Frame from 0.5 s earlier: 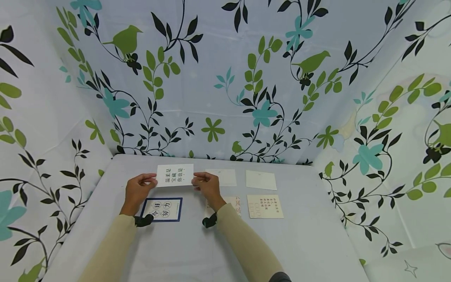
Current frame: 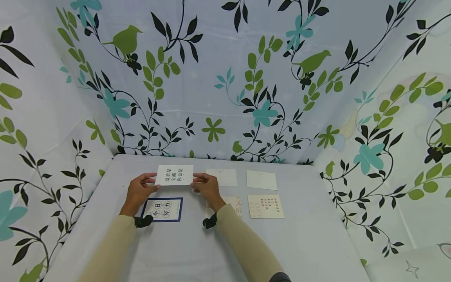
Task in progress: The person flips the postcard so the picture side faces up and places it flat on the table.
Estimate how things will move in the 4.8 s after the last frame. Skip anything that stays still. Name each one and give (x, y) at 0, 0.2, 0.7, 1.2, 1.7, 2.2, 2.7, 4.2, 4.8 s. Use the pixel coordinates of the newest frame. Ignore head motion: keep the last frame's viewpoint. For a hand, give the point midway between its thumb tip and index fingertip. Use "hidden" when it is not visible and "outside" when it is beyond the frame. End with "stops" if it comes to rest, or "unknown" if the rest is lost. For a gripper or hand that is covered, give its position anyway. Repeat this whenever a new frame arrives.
left hand: (155, 180) (155, 180) (154, 182) (153, 184) (152, 184) (152, 185) (160, 181) (195, 180) (201, 181)
right hand: (189, 180) (189, 180) (188, 183) (188, 185) (187, 186) (188, 186) (196, 183) (223, 178) (230, 179)

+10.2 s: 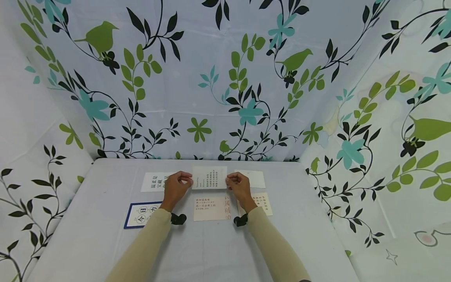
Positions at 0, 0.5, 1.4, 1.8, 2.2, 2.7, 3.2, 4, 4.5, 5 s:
left hand: (189, 178) (190, 180) (189, 184) (189, 185) (189, 185) (188, 186) (191, 184) (205, 181) (213, 180) (219, 182)
right hand: (223, 178) (223, 180) (221, 184) (220, 185) (220, 185) (220, 185) (224, 184) (235, 181) (240, 181) (245, 182)

